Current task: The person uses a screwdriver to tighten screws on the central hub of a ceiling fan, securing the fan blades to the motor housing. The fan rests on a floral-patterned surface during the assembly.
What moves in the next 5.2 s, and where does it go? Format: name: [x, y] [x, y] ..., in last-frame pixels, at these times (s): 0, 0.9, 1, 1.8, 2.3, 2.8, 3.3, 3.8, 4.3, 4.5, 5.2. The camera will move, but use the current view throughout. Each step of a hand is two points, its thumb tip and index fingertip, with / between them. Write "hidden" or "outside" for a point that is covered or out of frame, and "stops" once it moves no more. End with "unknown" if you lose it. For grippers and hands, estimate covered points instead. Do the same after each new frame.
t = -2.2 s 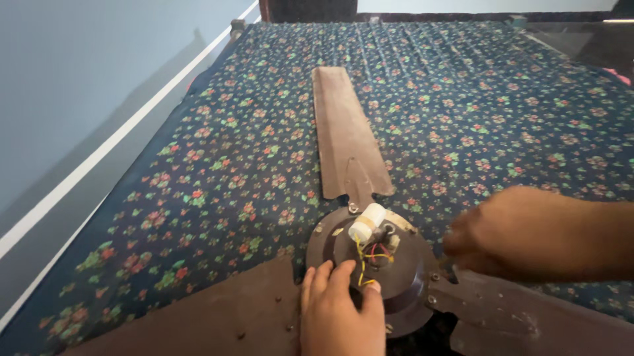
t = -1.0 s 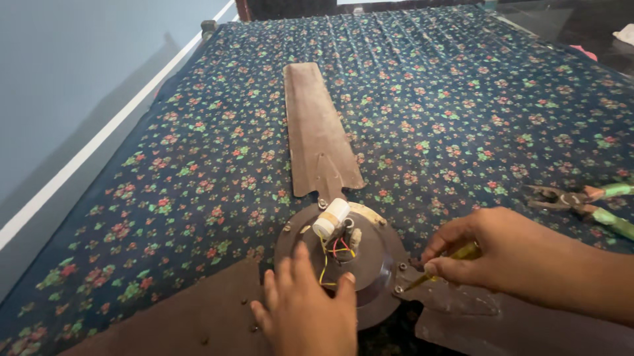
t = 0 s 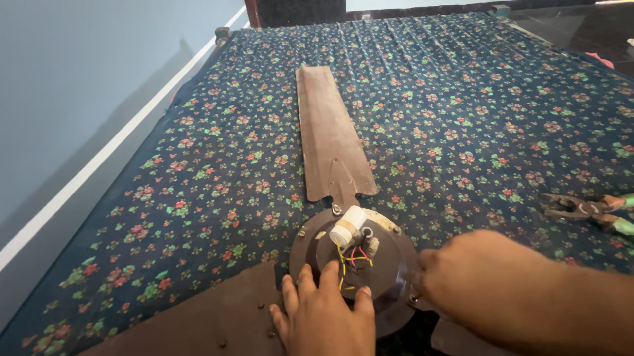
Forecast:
yellow-handled screwdriver: [439, 285] [426, 292] hidden hidden hidden [431, 284] [427, 284] [423, 283] [426, 281] [422, 288] [417, 282]
left hand: [364, 294]/[329, 265] [363, 296]/[330, 267] [361, 293]/[329, 263] [360, 292]/[331, 260] [358, 296]/[332, 265] [361, 292]/[330, 261] [356, 295]/[330, 260] [357, 291]/[330, 261] [358, 290]/[330, 261] [357, 292]/[331, 260] [349, 292]/[330, 257]
right hand: [461, 300]/[446, 293] [444, 301]/[437, 306] [447, 298]/[449, 296] [452, 298]/[437, 286] [458, 296]/[453, 287] [460, 295]/[444, 286] [459, 294]/[444, 280] [459, 285]/[465, 278] [445, 287]/[464, 285] [464, 291]/[473, 283] [455, 277]/[446, 269]

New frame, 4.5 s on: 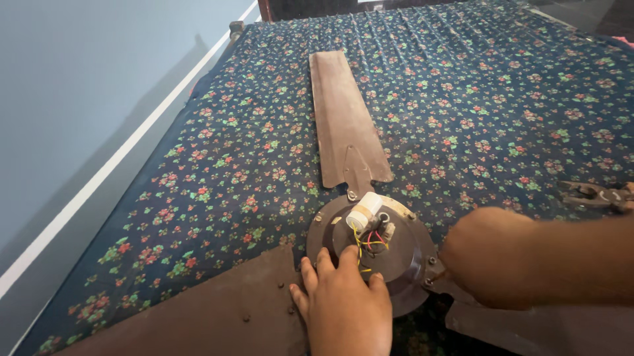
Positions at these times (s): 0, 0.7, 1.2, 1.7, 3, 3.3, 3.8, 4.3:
yellow-handled screwdriver: [441, 276] [436, 270] [455, 260] [476, 276] hidden [448, 267] [463, 262] [452, 258]
left hand: [376, 278]/[349, 247] [367, 278]/[348, 244] [378, 275]/[348, 245] [378, 279]/[349, 248] [376, 273]/[350, 247] [392, 253]/[377, 228] [473, 266]/[465, 246] [461, 265]/[447, 238]
right hand: [484, 280]/[493, 272] [475, 265]/[466, 258] [471, 273]/[433, 251] [503, 292]/[468, 277] [454, 268]/[457, 266] [447, 263]/[437, 273] [406, 215]/[398, 211] [476, 268]/[460, 242]

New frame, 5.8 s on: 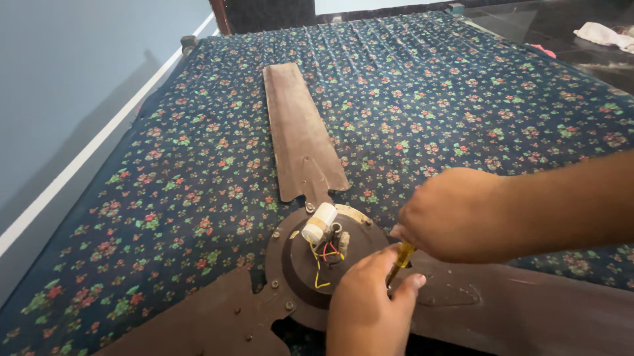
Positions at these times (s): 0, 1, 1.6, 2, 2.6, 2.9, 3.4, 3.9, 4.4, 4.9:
yellow-handled screwdriver: [402, 257] [402, 263] [393, 266] [393, 264] [392, 261] [398, 256] [401, 264] [398, 261] [400, 262] [390, 266]
left hand: [416, 273]/[401, 242] [404, 272]/[396, 260] [403, 267]/[393, 252] [405, 270]/[398, 251] [403, 262]/[401, 253] [405, 262]/[396, 264] [410, 268]/[404, 254] [411, 264]/[397, 249] [412, 269]/[409, 248] [410, 265]/[404, 245]
right hand: [396, 249]/[422, 246] [403, 258]/[442, 248] [408, 267]/[425, 244] [414, 263]/[423, 249] [421, 255]/[407, 243] [396, 247]/[439, 239] [432, 254]/[419, 249] [410, 255]/[427, 237] [420, 268]/[432, 247] [397, 260]/[402, 234]

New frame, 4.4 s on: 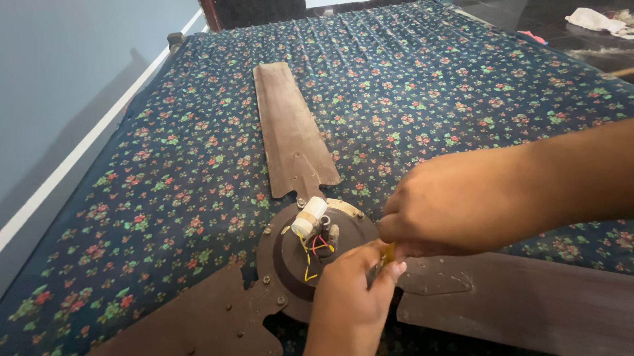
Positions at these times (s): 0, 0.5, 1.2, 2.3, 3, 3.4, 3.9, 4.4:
yellow-handled screwdriver: [387, 255] [376, 259] [387, 254] [386, 249] [401, 246] [388, 251] [393, 259] [379, 263]
left hand: [399, 262]/[396, 241] [397, 257]/[390, 238] [398, 260]/[391, 248] [398, 259]/[389, 243] [402, 263]/[392, 236] [400, 258]/[399, 251] [402, 269]/[396, 256] [396, 266]/[385, 245]
right hand: [407, 261]/[419, 239] [383, 253]/[388, 227] [420, 249]/[379, 246] [395, 260]/[407, 236] [418, 241]/[439, 223] [409, 251]/[418, 233] [422, 267]/[416, 248] [377, 254]/[416, 255]

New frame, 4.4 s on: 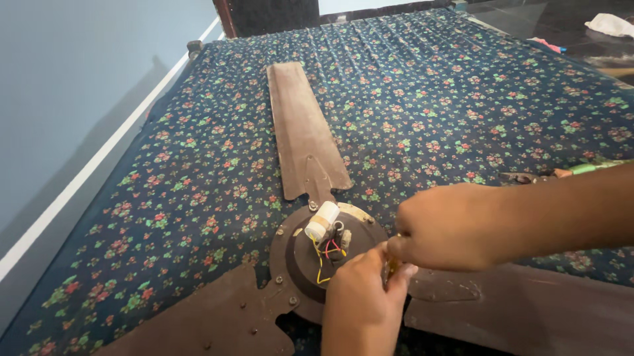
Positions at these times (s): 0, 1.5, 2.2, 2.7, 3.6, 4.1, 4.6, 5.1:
yellow-handled screwdriver: [393, 264] [421, 256] [389, 248] [403, 251] [394, 249] [412, 214] stops
left hand: [409, 267]/[398, 247] [420, 267]/[418, 256] [397, 261]/[392, 246] [408, 262]/[400, 259] [402, 264]/[388, 236] [404, 269]/[395, 242] [384, 287]/[381, 277] [390, 283]/[380, 278]
right hand: [392, 255]/[430, 257] [436, 264]/[466, 242] [407, 260]/[416, 234] [414, 263]/[427, 231] [392, 238]/[423, 229] [435, 201]/[428, 199] [432, 205]/[430, 203] [432, 208]/[424, 205]

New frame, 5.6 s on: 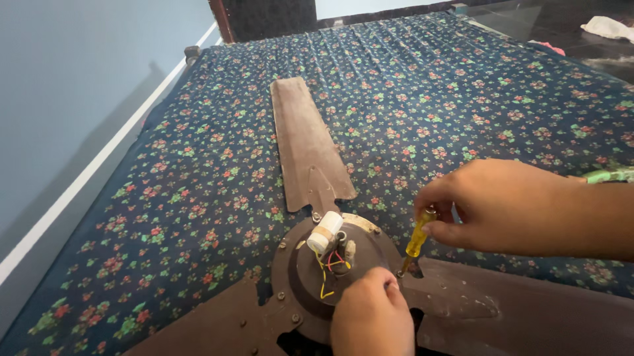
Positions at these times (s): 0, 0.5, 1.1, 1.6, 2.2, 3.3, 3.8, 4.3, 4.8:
yellow-handled screwdriver: [417, 239] [422, 238] [415, 240] [414, 250] [417, 247] [413, 252] [407, 246] [419, 244] [420, 242]
left hand: [392, 286]/[390, 284] [389, 277]/[390, 274] [389, 273]/[389, 271] [383, 267]/[381, 250] [426, 248]/[413, 235] [425, 257]/[418, 238] [421, 244]/[419, 229] [432, 251]/[425, 246] [427, 249]/[419, 249]
right hand: [436, 234]/[430, 226] [443, 231]/[432, 224] [425, 242]/[414, 232] [412, 241]/[437, 231] [405, 232]/[449, 230] [415, 244]/[443, 233] [429, 245]/[429, 243] [442, 246]/[450, 226] [442, 246]/[455, 224]

